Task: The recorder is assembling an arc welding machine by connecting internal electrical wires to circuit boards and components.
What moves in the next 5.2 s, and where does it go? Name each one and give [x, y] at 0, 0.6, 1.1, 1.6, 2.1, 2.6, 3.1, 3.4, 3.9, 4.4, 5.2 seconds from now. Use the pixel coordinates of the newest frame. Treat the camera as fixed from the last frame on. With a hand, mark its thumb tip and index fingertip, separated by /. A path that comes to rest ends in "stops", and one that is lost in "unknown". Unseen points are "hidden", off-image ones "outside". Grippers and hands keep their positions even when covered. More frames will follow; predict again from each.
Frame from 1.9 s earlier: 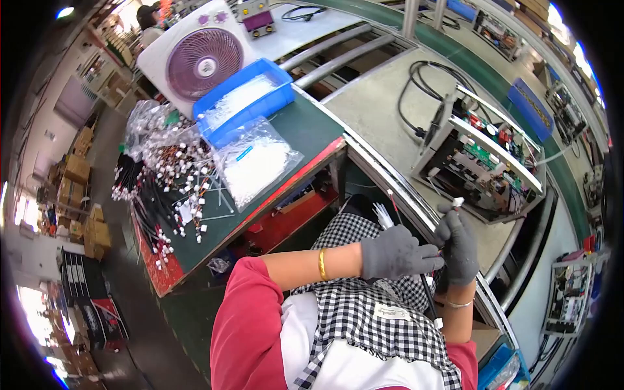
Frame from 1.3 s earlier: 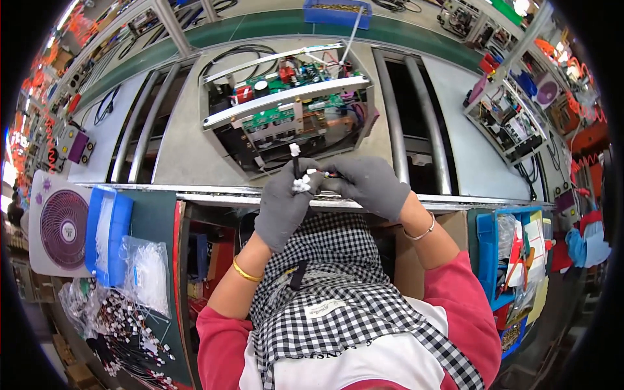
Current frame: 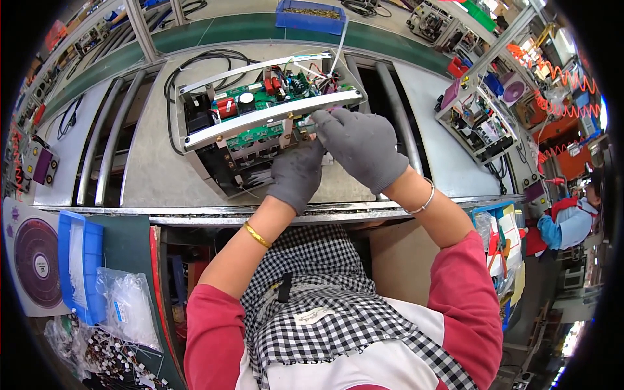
bunch of white zip ties: hidden hidden hidden [286, 188] [281, 171] [282, 166] [284, 171] [283, 172] [288, 170] [291, 169] [308, 194]
thin red wire with white plugs: [315, 129] hidden hidden [317, 144] [316, 133] [322, 138] [325, 138] [318, 132] [313, 130] [316, 130] [320, 130]
black-sleeved cable with white plugs: hidden hidden hidden [280, 173] [293, 210] [313, 208] [314, 208] [302, 206] [298, 208] [294, 213] [323, 174]
left hand: [315, 163]/[314, 149] [314, 165]/[315, 147] [307, 158]/[309, 135] [304, 185]/[301, 172] [296, 165]/[291, 157] [300, 157]/[303, 169] [305, 163]/[308, 168] [300, 161]/[292, 149] [298, 165]/[292, 157] [301, 165]/[292, 160] [325, 181]/[318, 163]
right hand: [326, 133]/[321, 115] [329, 140]/[317, 115] [322, 134]/[314, 112] [325, 166]/[329, 160] [310, 140]/[306, 131] [306, 159]/[304, 158] [314, 164]/[311, 157] [312, 141]/[306, 134] [303, 140]/[302, 135] [303, 139]/[305, 134] [334, 178]/[332, 169]

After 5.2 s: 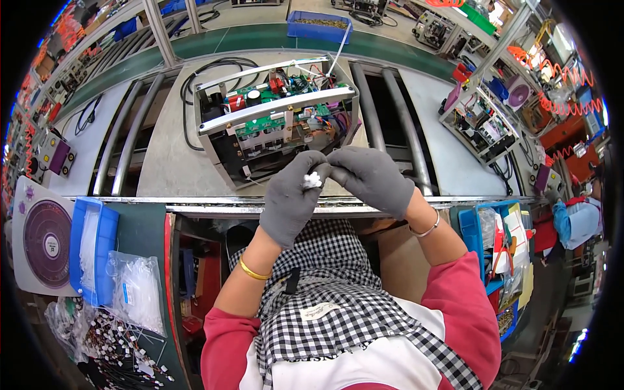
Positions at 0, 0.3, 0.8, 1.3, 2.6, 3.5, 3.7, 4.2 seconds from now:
bunch of white zip ties: [312, 181] [282, 158] [326, 150] [331, 148] hidden [298, 196] [296, 207] [288, 195]
black-sleeved cable with white plugs: [326, 164] [327, 140] [421, 109] [411, 115] [409, 126] [319, 173] [303, 169] [287, 162]
left hand: [327, 169]/[321, 154] [306, 146]/[309, 142] [318, 157]/[320, 129] [321, 152]/[329, 127] [330, 154]/[337, 129] [312, 191]/[314, 177] [317, 202]/[317, 197] [296, 187]/[295, 178]
right hand: [336, 168]/[334, 160] [341, 146]/[340, 133] [325, 110]/[335, 106] [323, 113]/[330, 110] [339, 127]/[322, 109] [329, 214]/[330, 205] [313, 221]/[314, 213] [291, 182]/[284, 162]

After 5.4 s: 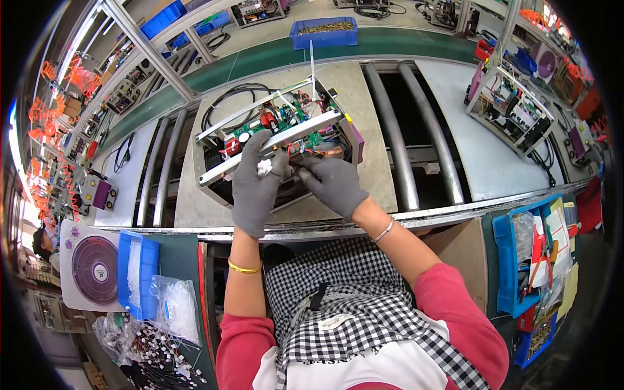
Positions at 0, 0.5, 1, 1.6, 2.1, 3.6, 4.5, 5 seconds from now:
bunch of white zip ties: [264, 168] [270, 161] [269, 161] [276, 174] [288, 192] [253, 174] [272, 180] [269, 181]
white zip tie: hidden hidden hidden hidden [301, 191] [294, 155] [305, 161] [304, 163]
left hand: [289, 157]/[274, 138] [291, 148]/[275, 136] [289, 150]/[277, 138] [286, 163]/[262, 130] [295, 188]/[272, 157] [266, 157]/[280, 163] [293, 165]/[290, 156] [294, 168]/[290, 160]
right hand: [303, 172]/[302, 161] [303, 175]/[305, 170] [303, 172]/[306, 169] [308, 173]/[310, 159] [308, 195]/[303, 182] [310, 166]/[307, 153] [319, 172]/[317, 165] [315, 171]/[315, 164]

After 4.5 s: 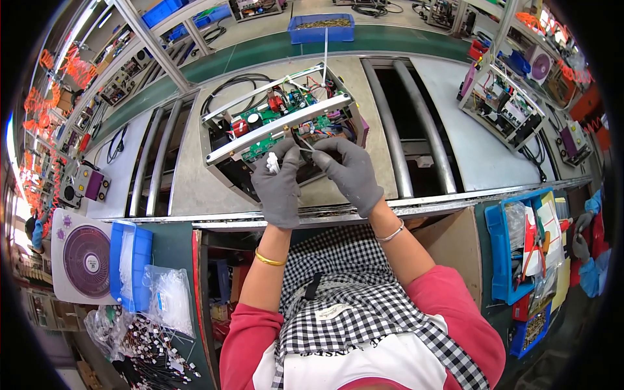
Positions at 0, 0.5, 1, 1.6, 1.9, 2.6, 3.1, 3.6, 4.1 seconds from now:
bunch of white zip ties: [273, 164] [270, 165] [275, 162] [275, 159] [271, 160] [274, 157] [267, 153] [282, 149] [240, 155]
white zip tie: [306, 145] [307, 147] [303, 159] [305, 142] [309, 145] [311, 146] [307, 146] [323, 146] [323, 146]
left hand: [294, 149]/[292, 141] [294, 152]/[291, 145] [296, 150]/[277, 142] [293, 149]/[256, 122] [294, 153]/[261, 124] [291, 150]/[264, 122] [290, 144]/[267, 128] [304, 141]/[282, 104] [304, 133]/[312, 97]
right hand: [319, 156]/[318, 151] [315, 155]/[315, 149] [314, 169]/[312, 160] [325, 159]/[314, 151] [330, 149]/[318, 143] [330, 156]/[321, 153] [320, 167]/[309, 165] [348, 143]/[346, 133] [328, 129]/[330, 126]

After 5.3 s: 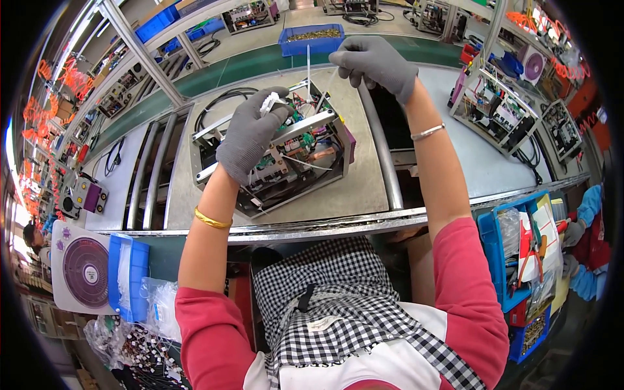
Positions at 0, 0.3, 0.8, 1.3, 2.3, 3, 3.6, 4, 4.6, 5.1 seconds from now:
bunch of white zip ties: [271, 102] [282, 103] [292, 102] [283, 110] [286, 109] [278, 102] [267, 148] [285, 170] [300, 189] [293, 189]
white zip tie: [328, 88] [299, 88] [308, 128] [303, 120] [301, 113] [310, 135] [315, 142] [320, 156] stops
left hand: [283, 111]/[287, 96] [297, 113]/[296, 102] [303, 116]/[297, 112] [301, 120]/[298, 116] [298, 120]/[296, 113] [292, 108]/[298, 97] [300, 149]/[308, 131] [326, 236]/[314, 202] [318, 179]/[314, 180] [309, 176]/[307, 181]
right hand: [336, 58]/[342, 67] [303, 80]/[313, 87] [322, 156]/[305, 149] [313, 125]/[310, 116] [306, 126]/[302, 107] [320, 164]/[322, 157] [328, 169]/[327, 156] [317, 233]/[310, 220] [357, 164]/[358, 159] [332, 164]/[336, 157]

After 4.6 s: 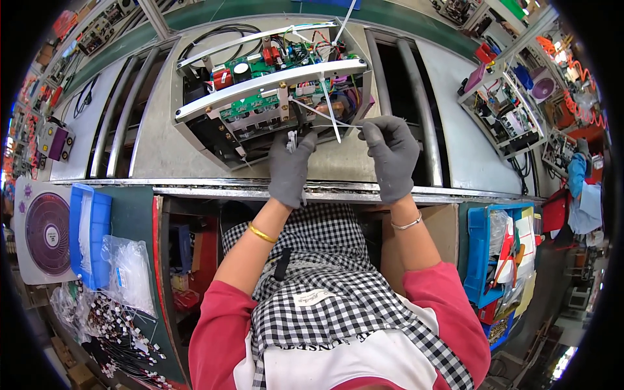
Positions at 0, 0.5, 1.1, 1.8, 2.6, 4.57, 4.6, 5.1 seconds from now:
bunch of white zip ties: [292, 142] [283, 142] [278, 144] [275, 143] [267, 148] [286, 175] [286, 175] [276, 155]
black-sleeved cable with white plugs: [298, 119] [294, 118] [287, 118] stops
white zip tie: [336, 126] [347, 120] [321, 112] [314, 113] hidden [290, 137] stops
left hand: [314, 134]/[309, 135] [305, 130]/[300, 134] [299, 132]/[296, 137] [295, 131]/[292, 133] [281, 137]/[283, 135] [279, 135]/[279, 145] [280, 135]/[280, 145] [293, 140]/[290, 158]
right hand: [369, 127]/[369, 122] [341, 121]/[346, 114] [328, 120]/[333, 111] [315, 115]/[321, 108] [304, 116]/[303, 111] [302, 139]/[303, 129] stops

